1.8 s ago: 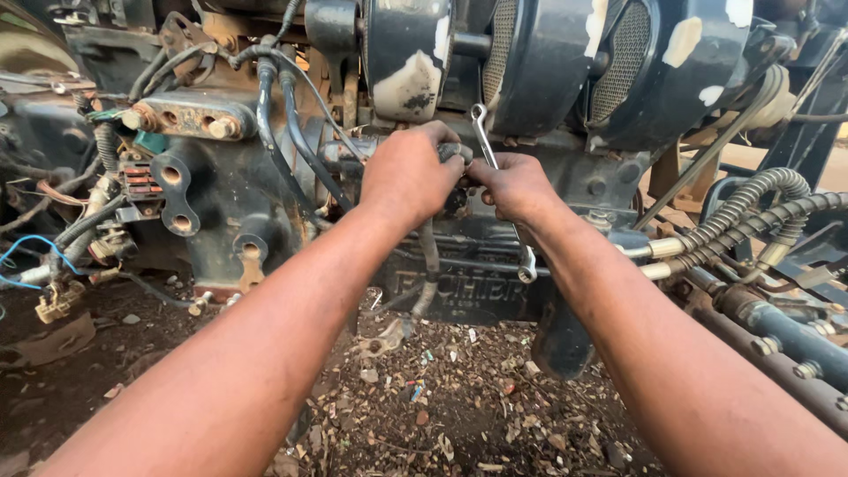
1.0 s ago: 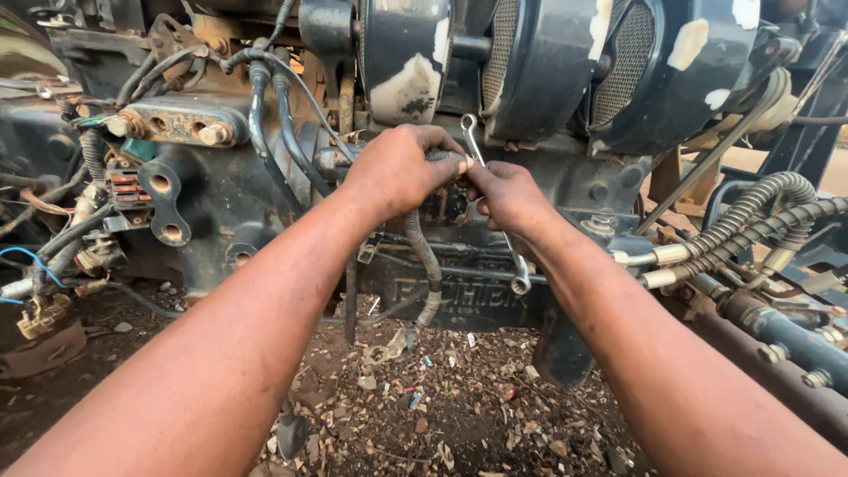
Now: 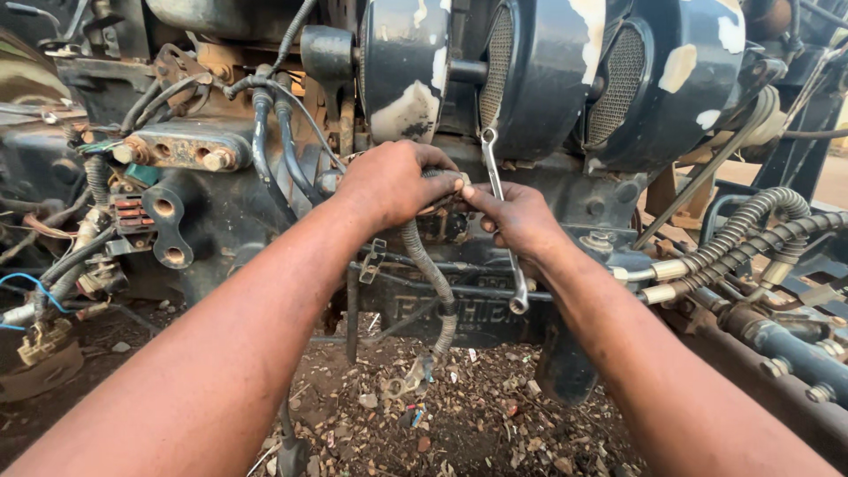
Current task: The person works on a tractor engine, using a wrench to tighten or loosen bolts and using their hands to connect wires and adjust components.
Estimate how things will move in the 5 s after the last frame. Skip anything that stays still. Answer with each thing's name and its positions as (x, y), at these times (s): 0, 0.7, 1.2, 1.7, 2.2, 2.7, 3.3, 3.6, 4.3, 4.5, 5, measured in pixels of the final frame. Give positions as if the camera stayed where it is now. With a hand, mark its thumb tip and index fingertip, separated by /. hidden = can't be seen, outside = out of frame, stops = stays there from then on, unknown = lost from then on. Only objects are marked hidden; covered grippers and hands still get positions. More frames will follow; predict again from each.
silver ring wrench: (504, 220) (504, 222) (499, 229) (504, 227) (494, 225) (497, 218) (518, 237) (521, 245) (519, 243) (517, 245) (512, 246)
gray corrugated cable: (420, 257) (421, 256) (423, 257) (421, 253) (424, 256) (422, 258) (423, 261) (432, 264) (436, 266) stops
small brass nut: (465, 182) (465, 180) (467, 180) (465, 181) (468, 180) (469, 187) (472, 197) (473, 202) (473, 202) hidden hidden
left hand: (457, 186)/(446, 173) (460, 184)/(448, 173) (465, 186)/(446, 173) (461, 185)/(448, 172) (465, 187)/(449, 170) (459, 201)/(450, 177) (464, 204)/(459, 188) (467, 203)/(459, 184) (465, 193)/(461, 177) (464, 213)/(455, 180) (459, 201)/(456, 173)
right hand: (465, 191)/(462, 202) (469, 196)/(461, 192) (471, 185)/(462, 206) (470, 185)/(469, 206) (470, 173)/(464, 204) (469, 177)/(464, 205) (488, 222)/(496, 213) (491, 228)/(506, 235) (488, 226)/(500, 234) stops

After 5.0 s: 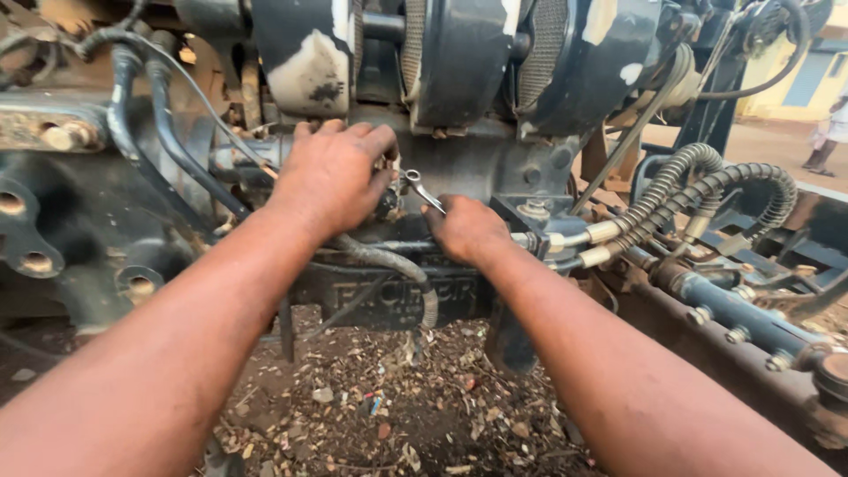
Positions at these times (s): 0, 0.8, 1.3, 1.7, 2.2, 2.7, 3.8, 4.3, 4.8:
silver ring wrench: (454, 223) (454, 225) (456, 225) (455, 222) (456, 223) (456, 223) (457, 261) (499, 301) (462, 264)
gray corrugated cable: (374, 256) (366, 256) (371, 259) (375, 257) (370, 253) (373, 256) (405, 253) (393, 289) (379, 300)
left hand: (388, 177)/(382, 147) (386, 181)/(376, 166) (389, 177)/(383, 150) (383, 177)/(380, 144) (390, 174)/(386, 151) (381, 172)/(389, 151) (398, 190)/(390, 170) (404, 232)/(394, 226) (415, 233)/(402, 224)
right hand: (424, 210)/(441, 210) (423, 211)/(440, 208) (425, 213)/(439, 214) (425, 211)/(439, 209) (425, 212)/(440, 210) (425, 211)/(438, 213) (424, 232)/(436, 246) (454, 232)/(467, 252) (426, 211)/(428, 198)

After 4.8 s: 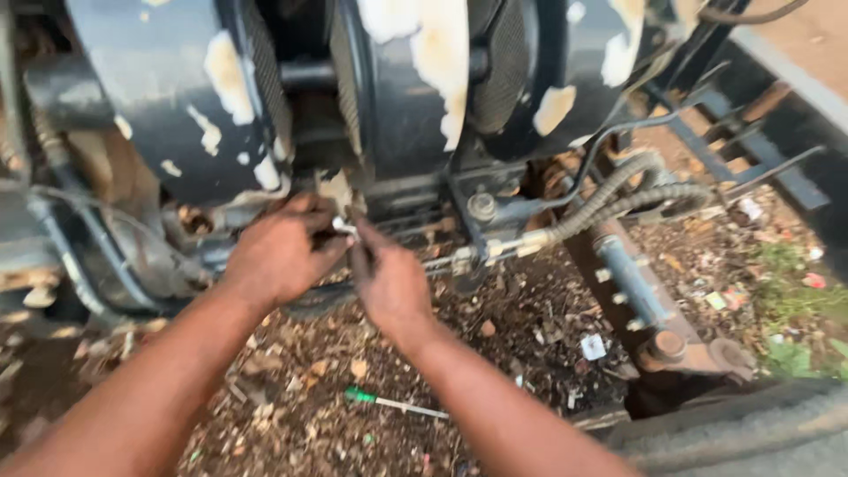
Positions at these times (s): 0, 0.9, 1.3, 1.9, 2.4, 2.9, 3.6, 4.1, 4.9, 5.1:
silver ring wrench: (380, 281) (382, 299) (373, 321) (383, 294) (383, 294) (388, 317) (373, 292) (377, 300) (386, 275) (379, 278)
left hand: (343, 248)/(336, 222) (347, 248)/(326, 221) (349, 247)/(326, 221) (348, 247)/(330, 229) (346, 241)/(326, 228) (338, 238)/(327, 227) (342, 241)/(327, 225) (345, 231)/(334, 223) (352, 233)/(336, 220) (351, 234)/(335, 217)
right hand: (349, 238)/(354, 210) (356, 268)/(351, 233) (352, 266)/(354, 243) (355, 260)/(347, 236) (357, 261)/(349, 236) (347, 250)/(353, 253) (353, 258)/(350, 227) (356, 243)/(362, 220) (366, 250)/(357, 213) (359, 250)/(352, 209)

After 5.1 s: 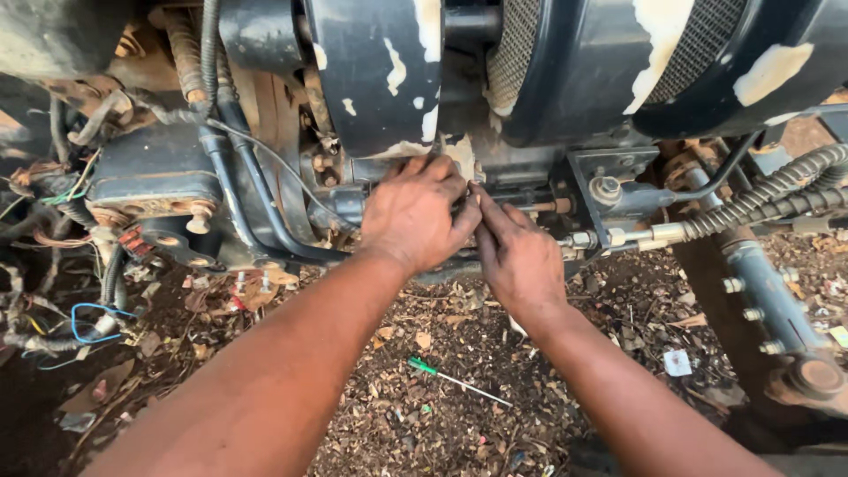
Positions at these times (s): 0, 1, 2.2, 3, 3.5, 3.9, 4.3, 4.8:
silver ring wrench: (498, 261) (493, 294) (494, 305) (501, 261) (500, 307) (505, 264) (495, 289) (512, 297)
right hand: (480, 229)/(478, 185) (480, 235)/(477, 203) (479, 229)/(480, 213) (487, 235)/(480, 192) (481, 227)/(481, 229) (488, 224)/(482, 199) (483, 229)/(480, 200) (479, 225)/(486, 206)

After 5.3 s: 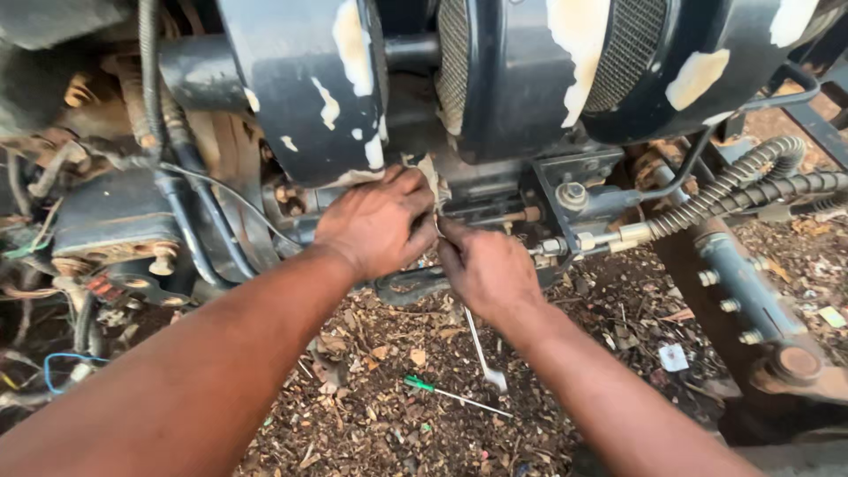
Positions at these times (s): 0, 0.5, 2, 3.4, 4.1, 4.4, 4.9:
silver ring wrench: (465, 302) (473, 289) (468, 275) (464, 268) (466, 270) (451, 271) (481, 308)
right hand: (445, 250)/(440, 226) (445, 245)/(445, 227) (450, 243)/(446, 215) (442, 239)/(436, 209) (445, 238)/(441, 207) (442, 247)/(439, 212) (453, 230)/(457, 219)

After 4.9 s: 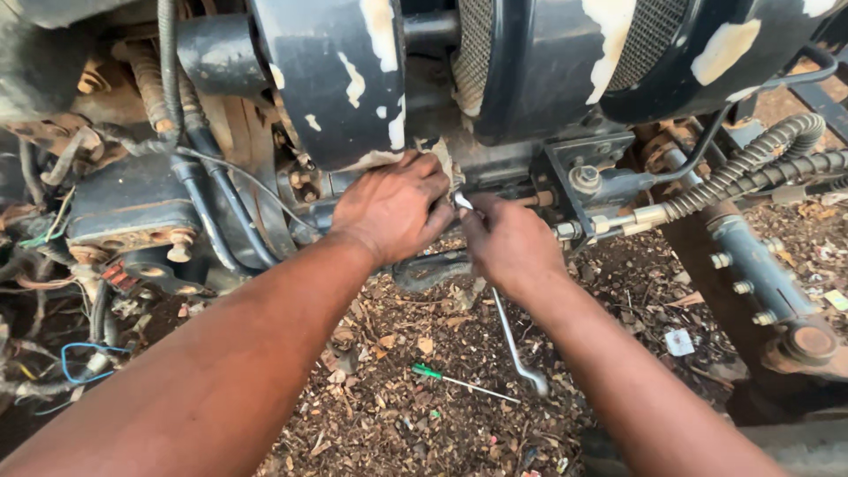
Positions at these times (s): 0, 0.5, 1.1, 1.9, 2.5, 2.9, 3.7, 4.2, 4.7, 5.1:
silver ring wrench: (497, 295) (469, 258) (481, 276) (492, 295) (476, 303) (484, 282) (470, 279) (486, 302) (477, 313) (476, 283)
right hand: (468, 218)/(470, 206) (454, 231)/(453, 199) (463, 230)/(461, 202) (465, 223)/(467, 210) (454, 232)/(454, 207) (462, 230)/(462, 204) (452, 238)/(452, 204) (457, 233)/(457, 210) (452, 240)/(452, 211) (453, 242)/(452, 215)

